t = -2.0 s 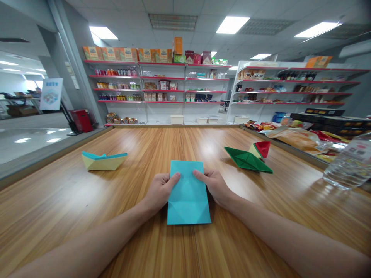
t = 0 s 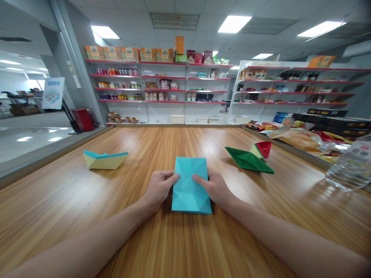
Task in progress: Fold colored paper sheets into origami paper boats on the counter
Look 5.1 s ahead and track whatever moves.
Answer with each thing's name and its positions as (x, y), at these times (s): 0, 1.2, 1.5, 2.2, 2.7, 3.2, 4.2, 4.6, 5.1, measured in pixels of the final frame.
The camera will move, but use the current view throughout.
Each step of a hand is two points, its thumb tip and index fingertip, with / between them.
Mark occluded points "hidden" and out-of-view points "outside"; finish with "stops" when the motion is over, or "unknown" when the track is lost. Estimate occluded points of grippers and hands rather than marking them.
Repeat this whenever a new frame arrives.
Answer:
light blue origami paper: (191, 185) (187, 190) (187, 190) (194, 219) (189, 201) (183, 187) (189, 208) (190, 225) (189, 203)
left hand: (183, 176)/(185, 180) (183, 174)/(186, 181) (179, 171)/(185, 176) (191, 192)/(186, 201) (182, 177)/(181, 188) (174, 170)/(173, 180) (187, 183)/(184, 193) (193, 194)/(181, 202) (185, 180)/(179, 191)
right hand: (193, 176)/(191, 177) (188, 192)/(181, 172) (188, 186)/(180, 175) (197, 169)/(206, 185) (189, 179)/(194, 192) (193, 179)/(200, 192) (194, 182)/(200, 197) (198, 171)/(206, 191) (189, 188)/(202, 200)

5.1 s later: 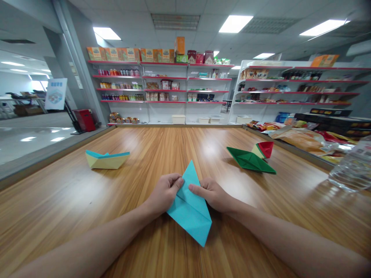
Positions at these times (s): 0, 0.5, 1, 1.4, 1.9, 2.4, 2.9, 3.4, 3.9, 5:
light blue origami paper: (190, 203) (187, 189) (187, 187) (186, 175) (184, 176) (184, 176) (183, 178) (185, 178) (184, 181) (186, 158)
left hand: (186, 180)/(181, 191) (182, 170)/(179, 184) (179, 170)/(177, 181) (183, 175)/(181, 161) (187, 179)/(187, 160) (188, 181)/(188, 159) (179, 178)/(188, 168) (171, 170)/(169, 179) (166, 165)/(175, 167) (181, 170)/(176, 181)
right hand: (191, 188)/(203, 200) (191, 186)/(206, 199) (191, 186)/(204, 198) (191, 180)/(191, 190) (187, 195)/(180, 173) (185, 195)/(181, 168) (190, 189)/(184, 167) (204, 172)/(194, 180) (206, 170)/(193, 174) (207, 168)/(201, 178)

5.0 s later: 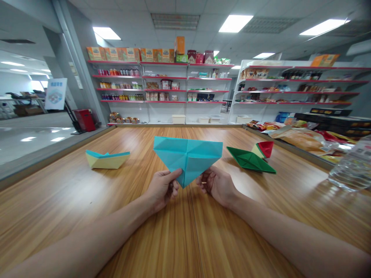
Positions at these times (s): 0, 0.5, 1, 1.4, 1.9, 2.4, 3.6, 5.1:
light blue origami paper: (187, 158) (186, 170) (185, 170) (186, 168) (189, 162) (191, 162) (186, 183) (190, 185)
left hand: (181, 170)/(176, 180) (189, 180)/(189, 179) (188, 179)/(186, 166) (182, 171)/(182, 171) (186, 174)/(182, 169) (184, 173)/(182, 169) (179, 168)/(179, 167) (189, 173)/(189, 172)
right hand: (207, 167)/(202, 178) (194, 177)/(197, 183) (200, 169)/(202, 177) (194, 178)/(196, 189) (193, 176)/(195, 190) (200, 168)/(201, 177) (197, 175)/(192, 173) (191, 175)/(192, 172)

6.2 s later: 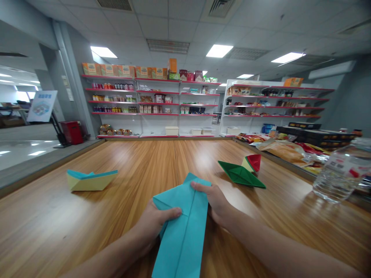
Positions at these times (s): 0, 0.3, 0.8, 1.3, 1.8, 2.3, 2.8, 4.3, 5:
light blue origami paper: (184, 223) (184, 223) (181, 209) (169, 195) (179, 211) (180, 229) (180, 226) (182, 205) (187, 206)
left hand: (184, 209)/(185, 198) (184, 209)/(184, 199) (177, 196)/(176, 192) (165, 187)/(160, 181) (176, 198)/(174, 187) (183, 211)/(183, 201) (180, 207)/(181, 200) (178, 201)/(179, 195) (172, 211)/(182, 196)
right hand: (191, 184)/(189, 186) (194, 182)/(191, 186) (181, 201)/(179, 195) (174, 236)/(169, 221) (179, 216)/(176, 201) (195, 183)/(191, 187) (190, 190)/(189, 190) (185, 197)/(181, 196) (188, 194)/(183, 192)

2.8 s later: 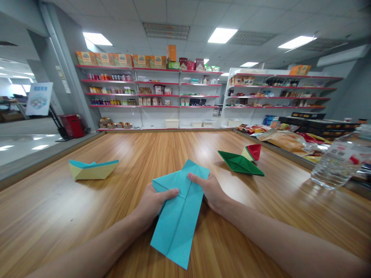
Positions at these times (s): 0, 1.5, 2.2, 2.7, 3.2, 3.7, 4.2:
light blue origami paper: (180, 207) (182, 189) (187, 189) (165, 169) (191, 203) (183, 211) (183, 216)
left hand: (180, 190)/(180, 184) (177, 184)/(179, 180) (172, 195)/(181, 180) (163, 175)/(164, 179) (181, 195)/(184, 196) (181, 199)/(182, 201) (180, 191)/(175, 206)
right hand: (190, 175)/(189, 175) (185, 181)/(181, 180) (187, 179)/(183, 177) (200, 165)/(202, 176) unknown

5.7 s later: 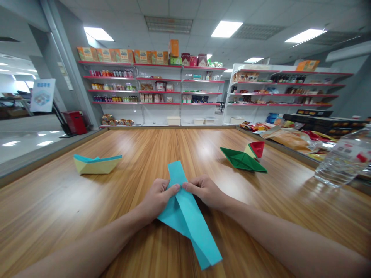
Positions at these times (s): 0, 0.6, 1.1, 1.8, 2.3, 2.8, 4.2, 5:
light blue origami paper: (185, 210) (180, 197) (172, 184) (175, 171) (173, 168) (175, 174) (179, 190) (180, 190)
left hand: (183, 186)/(174, 200) (175, 178)/(169, 193) (165, 172)/(162, 181) (163, 166)/(158, 162) (175, 174)/(170, 158) (179, 176)/(184, 169) (178, 180)/(178, 167) (168, 182)/(178, 174)
right hand: (184, 185)/(198, 196) (183, 185)/(197, 195) (186, 186)/(197, 199) (194, 191)/(205, 197) (184, 200)/(193, 207) (179, 209)/(186, 215) (181, 187)/(178, 172) (192, 186)/(185, 177)

